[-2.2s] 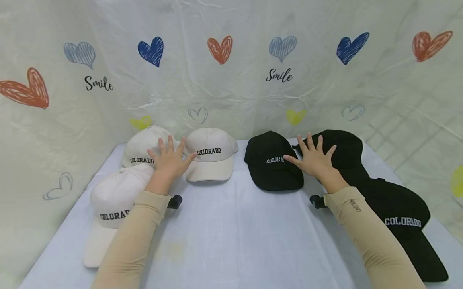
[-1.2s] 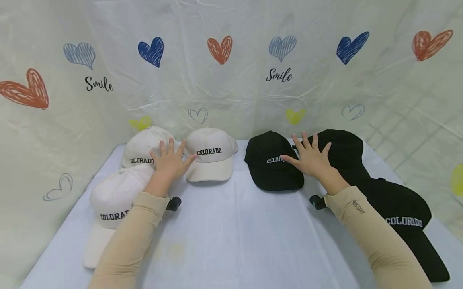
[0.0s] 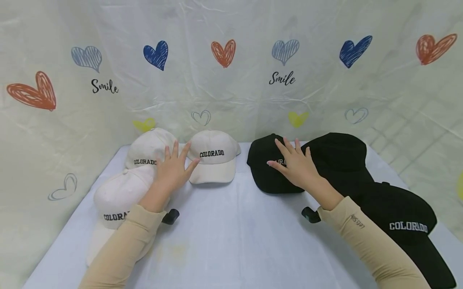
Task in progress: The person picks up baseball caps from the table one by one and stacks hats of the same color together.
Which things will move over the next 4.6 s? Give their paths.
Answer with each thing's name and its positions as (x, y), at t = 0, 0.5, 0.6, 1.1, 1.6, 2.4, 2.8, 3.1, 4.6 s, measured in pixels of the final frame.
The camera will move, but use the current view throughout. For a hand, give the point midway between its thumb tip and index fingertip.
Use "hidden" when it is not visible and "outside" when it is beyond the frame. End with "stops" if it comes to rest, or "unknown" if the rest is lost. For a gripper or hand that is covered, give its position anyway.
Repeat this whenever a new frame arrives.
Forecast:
left hand: (199, 151) (195, 152) (194, 152) (192, 153) (194, 158) (194, 164) (197, 164) stops
right hand: (279, 151) (269, 152) (266, 152) (259, 150) (250, 157) (242, 164) stops

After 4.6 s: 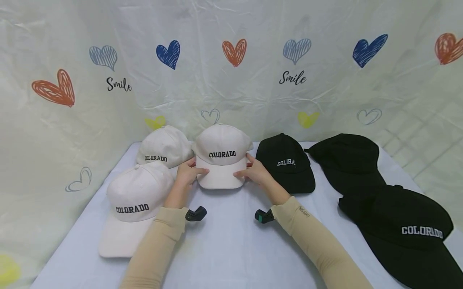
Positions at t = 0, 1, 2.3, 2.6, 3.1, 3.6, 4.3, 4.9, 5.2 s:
white COLORADO baseball cap: (222, 156) (224, 161) (225, 171) (225, 175) (224, 183) (223, 188) (222, 193) stops
left hand: (207, 165) (207, 168) (206, 179) (205, 182) (203, 190) (203, 194) (202, 199) stops
right hand: (247, 163) (251, 167) (257, 178) (257, 181) (257, 188) (257, 193) (256, 198) stops

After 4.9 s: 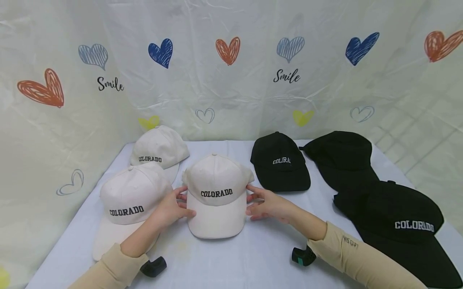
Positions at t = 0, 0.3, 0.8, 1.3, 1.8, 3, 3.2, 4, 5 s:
left hand: (197, 202) (197, 202) (197, 202) (198, 201) (198, 201) (179, 184) (164, 183) (95, 189) (106, 209)
right hand: (252, 199) (252, 199) (252, 200) (253, 199) (253, 199) (252, 195) (244, 197) (199, 211) (173, 215)

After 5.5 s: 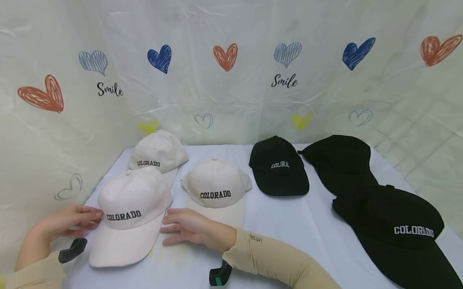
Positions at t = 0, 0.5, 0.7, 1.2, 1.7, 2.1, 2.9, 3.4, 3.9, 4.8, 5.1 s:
white COLORADO baseball cap: (127, 214) (127, 214) (127, 214) (125, 215) (125, 214) (126, 209) (126, 195) (135, 185) (148, 176) (164, 167) (170, 166)
left hand: (106, 215) (106, 218) (106, 218) (106, 218) (107, 218) (107, 215) (104, 201) (110, 190) (124, 183) (141, 174) (146, 173)
right hand: (170, 218) (169, 219) (169, 219) (166, 219) (167, 216) (168, 212) (169, 197) (178, 188) (190, 180) (206, 171) (212, 170)

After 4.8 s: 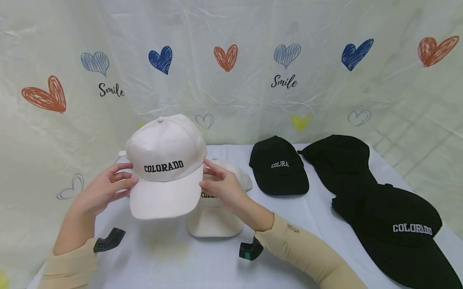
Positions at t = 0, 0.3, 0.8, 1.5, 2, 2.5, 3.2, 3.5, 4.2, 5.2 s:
white COLORADO baseball cap: (165, 166) (171, 165) (184, 163) (200, 159) (209, 160) (213, 162) (215, 166) (217, 168) (218, 171) (219, 179)
left hand: (142, 173) (148, 173) (159, 169) (176, 166) (185, 166) (190, 169) (193, 173) (195, 175) (197, 177) (198, 185)
right hand: (207, 170) (213, 169) (224, 167) (239, 165) (246, 167) (250, 169) (252, 174) (253, 177) (254, 180) (254, 186)

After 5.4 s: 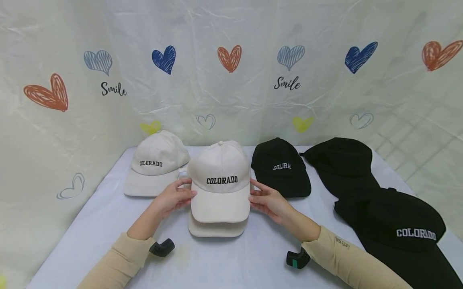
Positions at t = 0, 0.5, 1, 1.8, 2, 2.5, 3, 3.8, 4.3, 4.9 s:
white COLORADO baseball cap: (221, 181) (222, 185) (221, 189) (221, 190) (220, 188) (220, 192) stops
left hand: (200, 187) (201, 190) (200, 194) (200, 194) (200, 194) (200, 197) (199, 196) (192, 193) (175, 178) (146, 167)
right hand: (256, 189) (258, 192) (256, 196) (253, 196) (253, 197) (253, 199) (253, 199) (260, 198) (245, 193) (197, 193)

